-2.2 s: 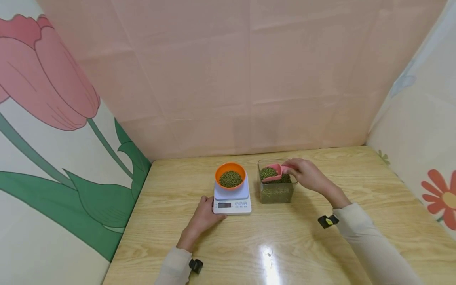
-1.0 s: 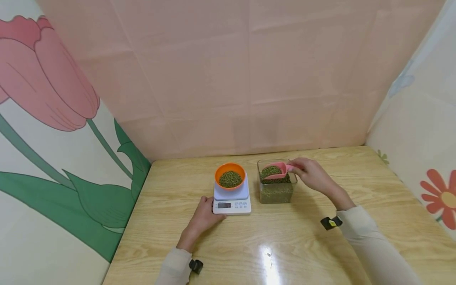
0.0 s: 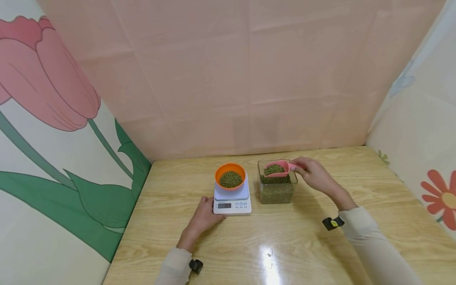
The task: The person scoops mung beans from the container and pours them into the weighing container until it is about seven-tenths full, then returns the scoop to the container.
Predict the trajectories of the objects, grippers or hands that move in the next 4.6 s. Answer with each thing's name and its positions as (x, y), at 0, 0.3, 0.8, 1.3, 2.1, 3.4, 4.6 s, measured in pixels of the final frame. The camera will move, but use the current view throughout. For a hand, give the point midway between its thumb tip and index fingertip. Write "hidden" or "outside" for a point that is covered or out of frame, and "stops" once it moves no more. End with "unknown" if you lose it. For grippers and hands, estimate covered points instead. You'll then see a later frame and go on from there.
pink plastic scoop: (279, 169) (278, 167) (275, 164) (269, 162) (259, 161) (253, 163) (248, 167)
right hand: (298, 166) (298, 164) (295, 162) (289, 161) (279, 160) (271, 162) (266, 164)

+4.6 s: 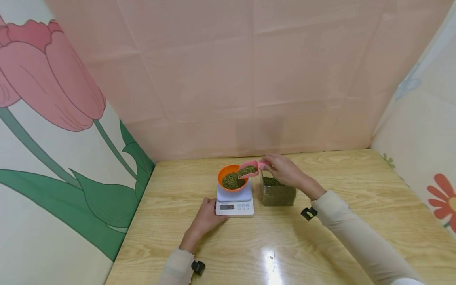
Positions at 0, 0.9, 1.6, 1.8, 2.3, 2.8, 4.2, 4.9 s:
pink plastic scoop: (251, 169) (250, 168) (249, 169) (249, 169) (250, 168) (250, 167) (254, 166) (266, 164)
right hand: (269, 166) (268, 166) (266, 167) (266, 167) (267, 166) (267, 166) (273, 164) (286, 162)

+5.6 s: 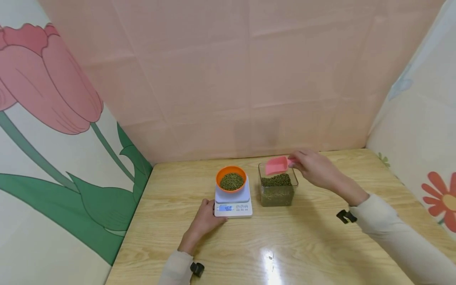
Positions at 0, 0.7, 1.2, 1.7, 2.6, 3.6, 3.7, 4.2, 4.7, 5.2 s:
pink plastic scoop: (279, 165) (283, 171) (283, 173) (282, 177) (278, 178) (274, 179) stops
right hand: (298, 163) (301, 168) (298, 171) (297, 176) (291, 177) (287, 178) (287, 178) (286, 179) stops

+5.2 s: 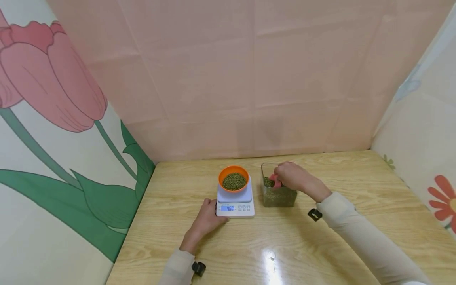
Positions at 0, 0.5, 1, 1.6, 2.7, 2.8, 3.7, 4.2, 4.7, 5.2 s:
right hand: (287, 182) (286, 181) (287, 177) (287, 175) (289, 173) (289, 173) (293, 173) (295, 173) (298, 171) (300, 169)

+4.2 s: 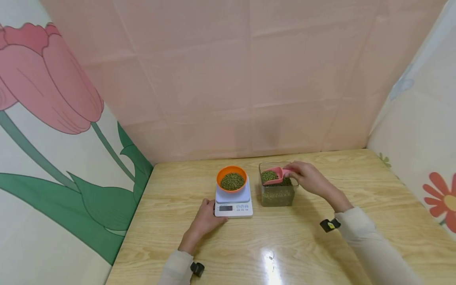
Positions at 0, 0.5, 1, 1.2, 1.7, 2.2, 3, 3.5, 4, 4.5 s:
pink plastic scoop: (275, 175) (276, 173) (277, 171) (278, 171) (280, 170) (280, 168) (276, 165) (267, 163) (262, 162) (257, 163)
right hand: (292, 172) (295, 170) (297, 168) (298, 168) (299, 167) (299, 166) (295, 163) (286, 162) (281, 162) (276, 162)

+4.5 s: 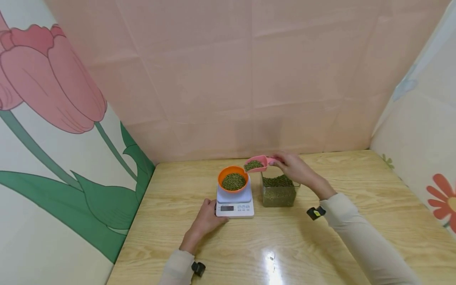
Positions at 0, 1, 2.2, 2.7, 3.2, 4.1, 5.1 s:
pink plastic scoop: (259, 163) (250, 167) (249, 169) (248, 167) (249, 167) (248, 167) (252, 165)
right hand: (278, 162) (267, 166) (265, 165) (265, 164) (265, 164) (264, 164) (270, 161)

